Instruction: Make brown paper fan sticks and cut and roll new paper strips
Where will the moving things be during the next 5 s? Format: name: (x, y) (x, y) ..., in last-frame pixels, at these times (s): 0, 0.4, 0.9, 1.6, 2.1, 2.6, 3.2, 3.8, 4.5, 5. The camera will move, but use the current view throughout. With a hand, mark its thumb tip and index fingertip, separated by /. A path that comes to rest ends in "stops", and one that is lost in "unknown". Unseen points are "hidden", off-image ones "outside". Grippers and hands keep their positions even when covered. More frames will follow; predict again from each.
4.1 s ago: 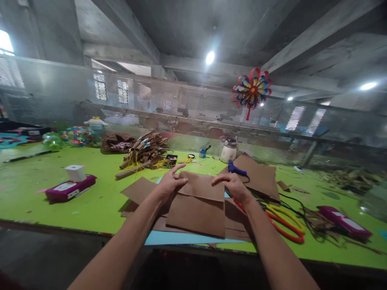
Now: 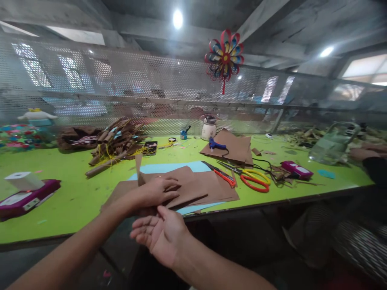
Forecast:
orange and black utility knife: (222, 175) (222, 175) (220, 164) (221, 184) (222, 191) (223, 194) (219, 196) (216, 200) (207, 202) (198, 205)
long brown paper sheet: (166, 189) (151, 188) (150, 187) (155, 186) (159, 184) (157, 187) (156, 186) (160, 186) (157, 187) (161, 184)
left hand: (179, 194)/(182, 188) (176, 195)/(180, 187) (175, 198)/(180, 193) (176, 197)/(183, 192) (195, 192)/(190, 195) (194, 188)/(198, 187) (194, 189)/(199, 188) stops

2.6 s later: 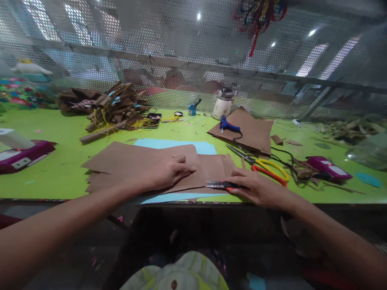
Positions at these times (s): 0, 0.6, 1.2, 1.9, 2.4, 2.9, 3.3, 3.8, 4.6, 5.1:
orange and black utility knife: (225, 185) (219, 188) (214, 192) (201, 194) (187, 198) (171, 203) (163, 207) (148, 212) (214, 143) (200, 158)
long brown paper sheet: (148, 165) (147, 164) (151, 165) (146, 165) (150, 163) (151, 164) (152, 163) (151, 162) (148, 158) (136, 156)
bunch of cut brown paper pieces: hidden hidden hidden hidden hidden hidden hidden hidden (187, 173) (167, 178)
left hand: (191, 172)/(197, 172) (190, 173)/(197, 172) (190, 174)/(197, 172) (190, 174)/(196, 173) (189, 175)/(196, 173) (189, 175)/(196, 173) (189, 174)/(196, 172) (187, 175)/(194, 173) (178, 160)/(183, 160) (167, 150)/(168, 148)
right hand: (233, 191)/(222, 187) (227, 192)/(219, 190) (223, 196)/(216, 192) (211, 197)/(206, 194) (200, 200)/(195, 196) (189, 203)/(184, 198) (182, 204)/(178, 201) (174, 205)/(170, 200) (218, 144)/(218, 141) (174, 185)/(175, 171)

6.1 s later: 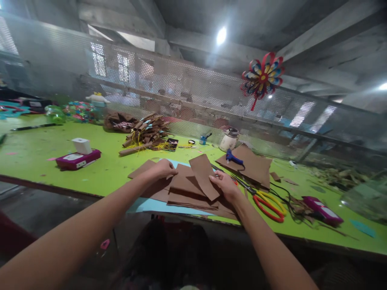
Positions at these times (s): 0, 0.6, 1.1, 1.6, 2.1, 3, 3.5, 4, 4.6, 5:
long brown paper sheet: (154, 181) (155, 180) (155, 180) (155, 180) (155, 180) (155, 180) (155, 180) (155, 180) (177, 186) (178, 182)
bunch of cut brown paper pieces: (198, 180) (195, 177) (193, 171) (193, 170) (193, 169) (187, 173) (186, 168) (190, 173) (254, 185) (266, 199)
left hand: (178, 173)/(173, 176) (177, 172)/(177, 164) (174, 166)/(171, 164) unknown
right hand: (208, 178)/(209, 177) (211, 176)/(210, 174) (214, 172)/(212, 171) (215, 171)/(213, 172) (216, 169)/(211, 170) (194, 170)/(200, 175) (199, 161)/(201, 156) (203, 165)/(203, 162) (266, 183)/(268, 179) (280, 198)/(278, 190)

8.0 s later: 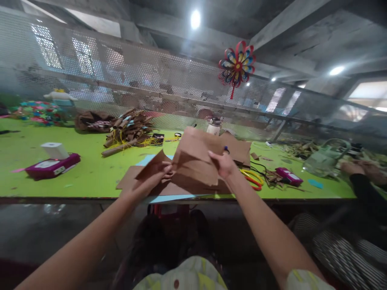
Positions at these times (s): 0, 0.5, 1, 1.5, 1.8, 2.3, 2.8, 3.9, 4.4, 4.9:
long brown paper sheet: (158, 173) (168, 176) (177, 176) (169, 175) (168, 175) (168, 178) (169, 173) (175, 176) stops
bunch of cut brown paper pieces: (197, 158) (232, 149) (225, 122) (204, 173) (205, 172) (213, 166) (231, 155) (251, 164) (257, 178) (263, 192)
stack of light blue and brown paper sheets: (175, 180) (175, 180) (175, 180) (175, 180) (175, 180) (175, 180) (176, 176) (179, 173) stops
left hand: (173, 168)/(173, 167) (177, 181)/(173, 176) (178, 184)/(172, 179) (180, 198)/(182, 178) (179, 197)/(179, 184) (177, 195)/(180, 183) (173, 185)/(177, 180) (173, 190)/(180, 187) (182, 193)/(181, 186) (169, 182)/(176, 182)
right hand: (210, 153)/(211, 148) (237, 152)/(235, 149) (233, 133)/(231, 127) (212, 169)/(213, 166) (214, 169)/(214, 166) (219, 166)/(218, 164) (239, 157)/(235, 155) (257, 161)/(252, 155) unknown

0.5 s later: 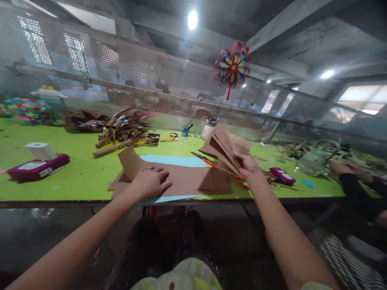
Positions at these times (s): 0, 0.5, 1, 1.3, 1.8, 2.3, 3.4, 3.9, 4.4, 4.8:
long brown paper sheet: (163, 177) (172, 177) (163, 177) (163, 176) (162, 179) (164, 174) (170, 178) (174, 178) (172, 176) (181, 165)
bunch of cut brown paper pieces: (227, 150) (219, 122) (200, 174) (201, 173) (209, 167) (227, 156) (245, 164) (252, 179) (258, 192) (247, 220)
stack of light blue and brown paper sheets: (173, 178) (173, 178) (173, 178) (173, 178) (173, 178) (171, 177) (174, 175) (176, 174) (175, 172) (181, 167)
left hand: (172, 183)/(169, 177) (173, 185)/(167, 180) (174, 199)/(177, 180) (174, 199)/(174, 185) (172, 197)/(175, 185) (168, 186)/(172, 181) (168, 192)/(175, 188) (177, 195)/(176, 187) (164, 184)/(171, 183) (165, 172)/(167, 174)
right hand: (232, 153)/(231, 150) (228, 133)/(226, 128) (208, 170)/(209, 166) (209, 170)/(209, 166) (215, 167)/(214, 165) (234, 158)/(231, 156) (251, 161)/(247, 156) unknown

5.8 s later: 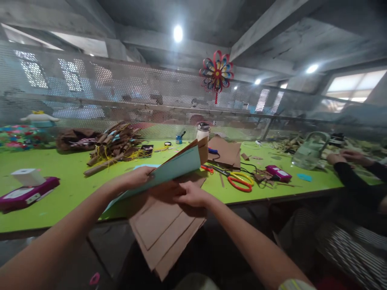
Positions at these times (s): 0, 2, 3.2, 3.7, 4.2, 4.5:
long brown paper sheet: (166, 163) (166, 184) (152, 184) stops
bunch of cut brown paper pieces: (166, 226) (187, 198) stops
stack of light blue and brown paper sheets: (167, 171) (157, 183) (159, 179) stops
left hand: (156, 179)/(163, 178) (154, 196)/(166, 188) (171, 178)/(172, 171) stops

